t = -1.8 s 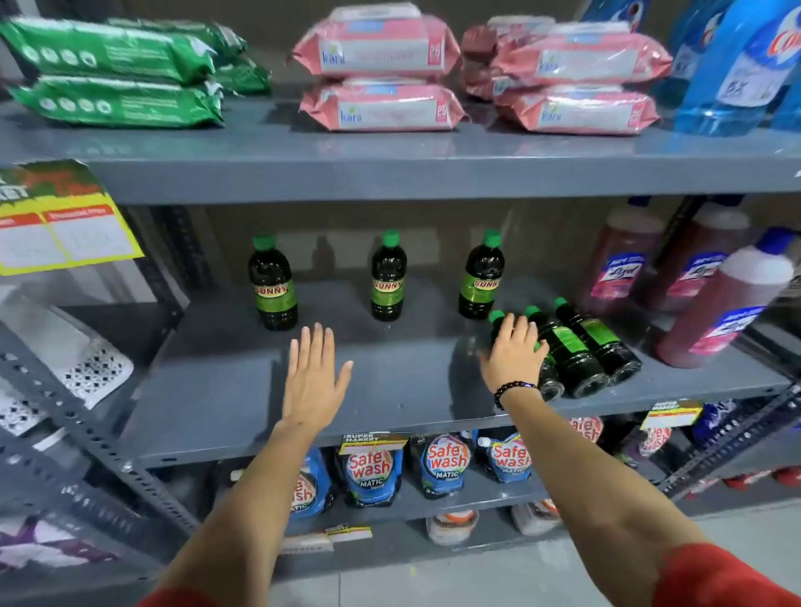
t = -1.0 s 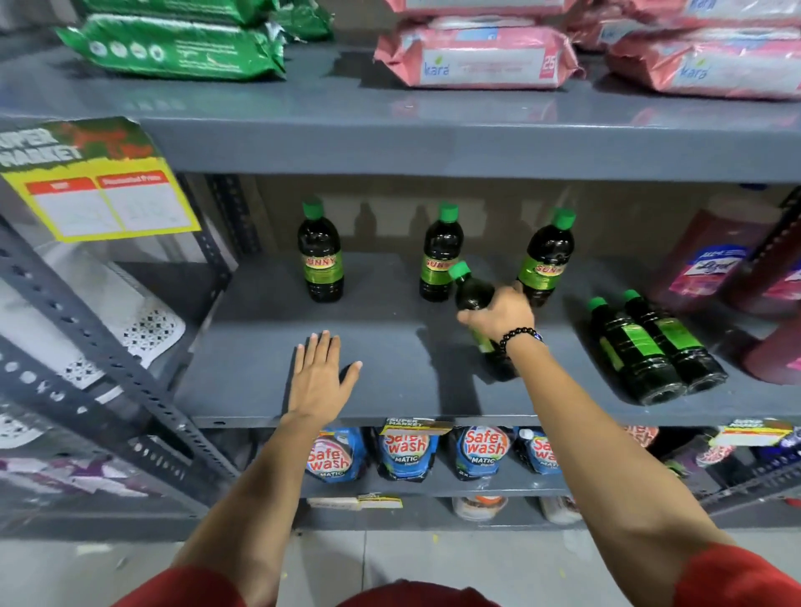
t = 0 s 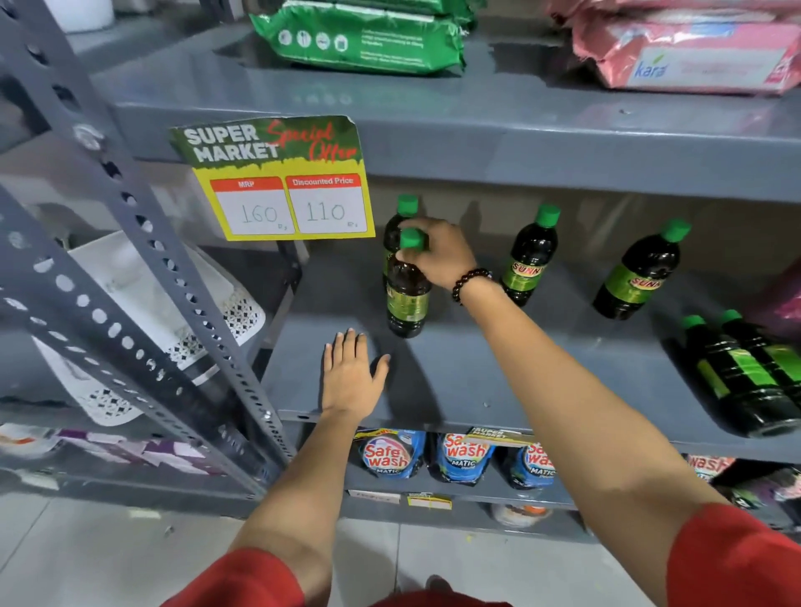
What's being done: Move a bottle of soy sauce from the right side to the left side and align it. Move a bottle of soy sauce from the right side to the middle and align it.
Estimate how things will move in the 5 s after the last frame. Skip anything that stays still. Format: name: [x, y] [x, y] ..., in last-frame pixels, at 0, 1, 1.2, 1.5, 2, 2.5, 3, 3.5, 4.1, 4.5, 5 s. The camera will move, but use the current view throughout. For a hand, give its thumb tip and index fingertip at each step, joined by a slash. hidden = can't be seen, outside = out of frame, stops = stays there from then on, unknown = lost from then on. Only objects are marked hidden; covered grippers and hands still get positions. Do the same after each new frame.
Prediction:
dark bottle with green cap and label: [738, 379] [738, 379] [738, 379] [738, 379] [711, 365] [543, 301] [534, 287] [529, 290] stops
left hand: [383, 354]/[360, 332] [392, 359]/[368, 348] [435, 368]/[417, 361] [498, 364]/[469, 341] [498, 364]/[471, 343] [502, 361]/[470, 342] [497, 363]/[472, 340] [497, 362]/[472, 339] [498, 363]/[473, 340] [501, 365]/[475, 343] [597, 375]/[571, 346]
right hand: [399, 257]/[402, 231] [399, 255]/[407, 223] [494, 249]/[506, 233] [664, 334]/[695, 321] [681, 362]/[738, 359] [534, 318]/[560, 293] [555, 254]/[555, 234] [538, 247]/[541, 234] [552, 261]/[540, 242] [559, 256]/[555, 227] [757, 350]/[774, 338]

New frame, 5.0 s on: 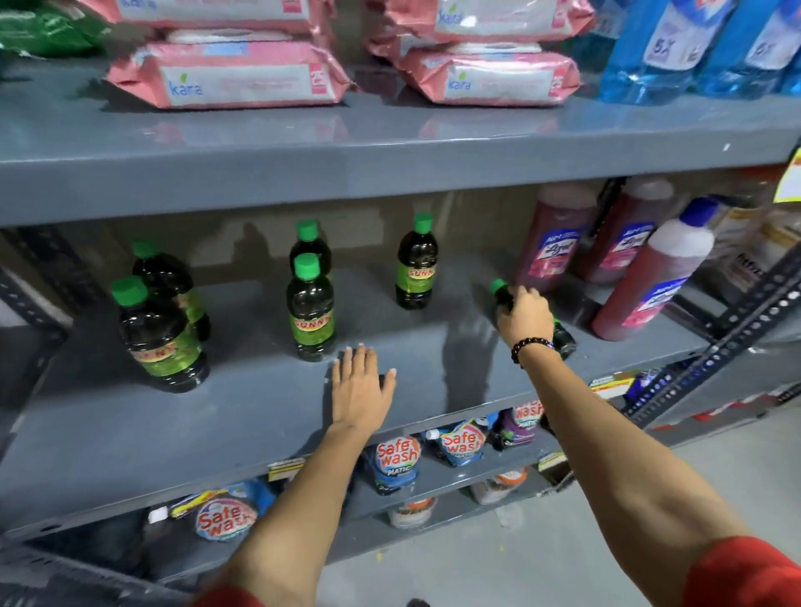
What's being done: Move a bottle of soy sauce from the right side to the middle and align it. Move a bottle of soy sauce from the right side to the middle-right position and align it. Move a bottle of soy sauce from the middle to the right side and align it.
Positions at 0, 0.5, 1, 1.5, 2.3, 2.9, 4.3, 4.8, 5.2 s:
dark bottle with green cap and label: [533, 320] [531, 318] [439, 298] [435, 293] [432, 292] [431, 290] [464, 339] stops
left hand: [390, 369]/[368, 348] [395, 364]/[368, 349] [393, 362]/[368, 345] [394, 364]/[369, 348] [394, 361]/[369, 346] [393, 362]/[368, 347] [362, 381]/[346, 379] [261, 410]/[231, 388] [258, 412]/[232, 388]
right hand: [503, 311]/[514, 297] [507, 325]/[544, 298] [431, 315]/[441, 285] [434, 261]/[429, 241] [438, 255]/[427, 233] [411, 320]/[442, 301] [440, 383]/[472, 382] [296, 354]/[336, 325] [299, 336]/[330, 323]

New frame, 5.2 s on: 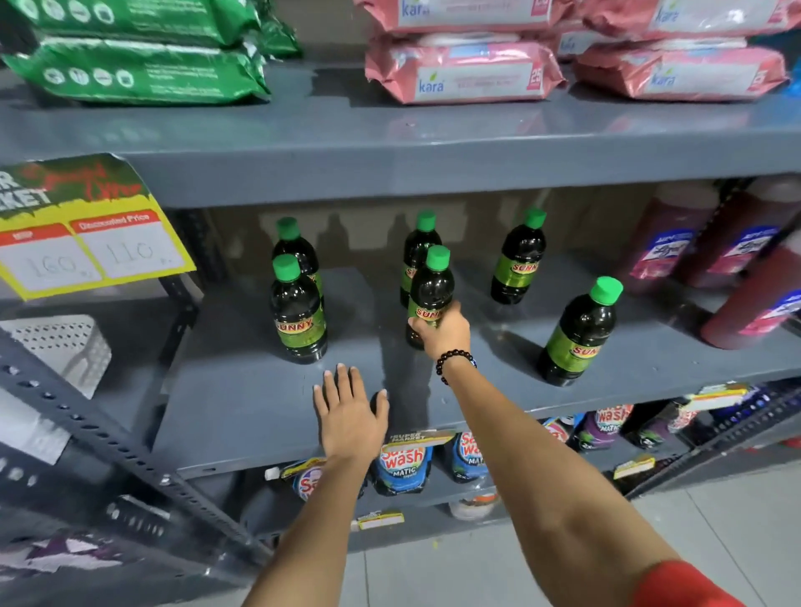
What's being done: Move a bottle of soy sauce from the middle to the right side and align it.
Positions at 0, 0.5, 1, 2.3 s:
dark bottle with green cap and label: [298, 313] [298, 313] [298, 313] [289, 367]
dark bottle with green cap and label: [429, 300] [456, 350] stops
left hand: [380, 388]/[350, 365] [378, 394]/[350, 369] [308, 395]/[285, 381] [247, 395]/[229, 378]
right hand: [416, 321]/[441, 311] [438, 375]/[464, 351] [372, 339]/[397, 325] [263, 390]/[301, 344]

